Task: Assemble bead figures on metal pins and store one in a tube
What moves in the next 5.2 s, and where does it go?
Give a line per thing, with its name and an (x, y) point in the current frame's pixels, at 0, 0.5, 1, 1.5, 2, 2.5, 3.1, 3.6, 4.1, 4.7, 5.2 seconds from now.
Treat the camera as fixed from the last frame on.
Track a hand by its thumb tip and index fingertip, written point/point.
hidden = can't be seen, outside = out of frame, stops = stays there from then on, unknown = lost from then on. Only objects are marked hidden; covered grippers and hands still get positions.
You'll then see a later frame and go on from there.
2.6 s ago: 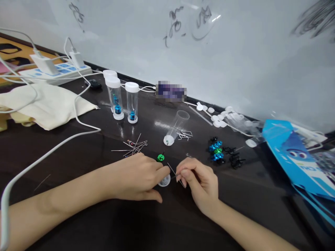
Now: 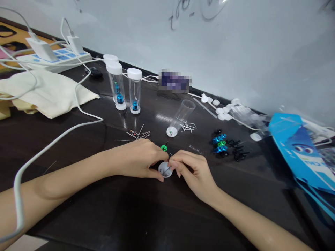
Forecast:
green bead figure with metal pins: (164, 148) (164, 148) (164, 148) (164, 148) (164, 148) (164, 148) (167, 145) (169, 143) (169, 145) (169, 146) (168, 147)
white cap holding small parts: (165, 169) (165, 169) (163, 169) (159, 162) (162, 165) (162, 167) stops
small black-handled screwdriver: (169, 168) (168, 168) (167, 167) (167, 161) (170, 161) (183, 146) (183, 147) (182, 154) (186, 158) (185, 157) (181, 155)
left hand: (163, 179)/(159, 168) (162, 177)/(160, 168) (160, 176)/(159, 167) (158, 168)/(154, 162) (161, 173)/(159, 165) (161, 139)/(162, 138) (169, 150)/(171, 147) (172, 143)/(178, 145) (172, 147)/(175, 146) (172, 151)/(174, 148) (172, 152)/(173, 151)
right hand: (172, 160)/(171, 171) (172, 162)/(170, 171) (173, 162)/(168, 170) (177, 161)/(167, 164) (175, 158)/(171, 165) (187, 145)/(186, 149) (187, 147)/(187, 151) (185, 156)/(183, 159) (183, 157)/(182, 161) (182, 157)/(181, 162) (182, 157)/(182, 164)

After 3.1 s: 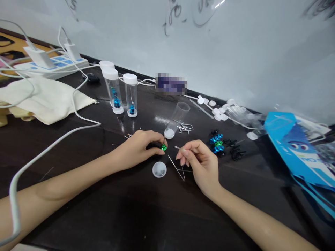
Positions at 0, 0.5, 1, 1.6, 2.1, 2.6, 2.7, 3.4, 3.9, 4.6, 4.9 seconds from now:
small black-handled screwdriver: (180, 149) (179, 156) (182, 159) (181, 159) (177, 157) (174, 156) (177, 156) (174, 153) (173, 153) (174, 151) (175, 150)
left hand: (165, 151)/(167, 149) (168, 145)/(174, 146) (168, 149)/(171, 148) (168, 153)/(170, 149) (168, 154)/(169, 152) (169, 155)/(167, 158) (169, 152)/(166, 156) (167, 150)/(166, 153) (168, 152)/(168, 154) (168, 148)/(167, 150) (169, 148)/(168, 150)
right hand: (183, 149)/(183, 152) (181, 157)/(180, 161) (179, 158)/(179, 163) (178, 158)/(178, 163) (178, 158)/(178, 165) (178, 157)/(176, 165) (175, 159)/(174, 156) (180, 158)/(174, 155) (177, 155)/(175, 162) (183, 156)/(173, 151) (180, 155)/(174, 152)

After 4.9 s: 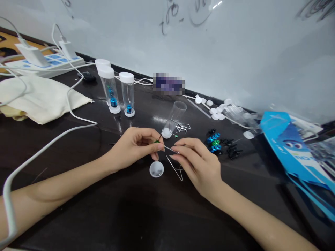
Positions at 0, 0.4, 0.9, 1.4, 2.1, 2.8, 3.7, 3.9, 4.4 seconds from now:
green bead figure with metal pins: (157, 142) (157, 143) (156, 140) (158, 145) (158, 146) (158, 146) stops
left hand: (166, 147)/(165, 149) (166, 149)/(166, 149) (165, 145)/(163, 147) (167, 151)/(165, 153) (167, 151)/(166, 152) (167, 152)/(165, 154) stops
right hand: (177, 154)/(171, 151) (177, 155)/(170, 154) (172, 155)/(168, 147) (180, 147)/(173, 144) (176, 153)/(169, 155) (181, 151)/(171, 148) (178, 158)/(172, 156) (177, 157)/(172, 155) (175, 153)/(171, 159)

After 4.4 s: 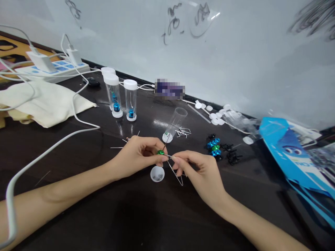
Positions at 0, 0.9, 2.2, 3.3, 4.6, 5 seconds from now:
green bead figure with metal pins: (161, 153) (159, 150) (159, 151) (159, 140) (166, 110) (175, 116)
small black-handled screwdriver: (171, 158) (172, 156) (174, 157) (174, 151) hidden hidden
left hand: (169, 159)/(167, 158) (168, 156)/(165, 158) (168, 156)/(166, 158) (167, 147)/(166, 145) (179, 115)/(172, 109) (187, 119)/(183, 117)
right hand: (176, 158)/(172, 164) (176, 159)/(172, 154) (180, 156)/(170, 152) (183, 156)/(175, 157) (249, 155)/(243, 157) (227, 160)/(229, 156)

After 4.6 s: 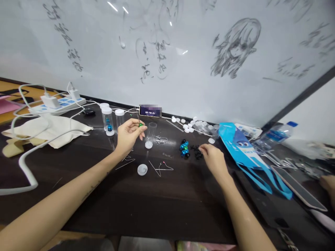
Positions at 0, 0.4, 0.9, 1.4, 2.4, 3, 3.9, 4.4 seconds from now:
green bead figure with metal pins: (140, 125) (146, 128) (142, 130) (150, 143) (149, 143) (149, 153) (147, 153) (142, 147)
black bead piece: hidden (196, 158) (194, 147) (168, 160) hidden hidden hidden hidden
left hand: (147, 127)/(144, 125) (153, 129)/(151, 128) (147, 132)/(145, 132) (153, 145)/(151, 144) (151, 146)/(152, 141) (152, 155)/(151, 152) (149, 155)/(150, 151) (142, 148)/(142, 146)
right hand: (201, 148)/(199, 150) (193, 155)/(194, 153) (196, 148)/(196, 149) (171, 159)/(164, 158) (177, 156)/(175, 153) (157, 183)/(150, 177) (151, 165)/(149, 166) (159, 151)/(152, 140)

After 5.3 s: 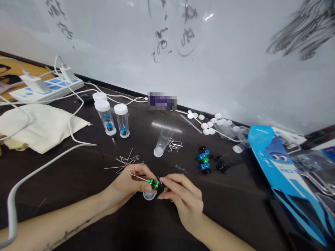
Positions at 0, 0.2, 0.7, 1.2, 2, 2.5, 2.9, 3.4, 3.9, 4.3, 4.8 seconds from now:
left hand: (155, 190)/(154, 180) (156, 188)/(154, 178) (156, 187)/(154, 179) (156, 188)/(153, 178) (155, 193)/(155, 182) (156, 195)/(156, 184) (155, 199)/(156, 186) (156, 187)/(153, 178) (155, 189)/(154, 179) (155, 194)/(153, 184) (154, 187)/(152, 177)
right hand: (169, 190)/(162, 182) (168, 188)/(163, 180) (167, 188)/(163, 183) (166, 189)/(162, 183) (163, 191)/(160, 182) (165, 192)/(165, 189) (166, 190)/(165, 190) (167, 186)/(162, 180) (164, 186)/(159, 179) (171, 189)/(156, 184) (183, 190)/(164, 174)

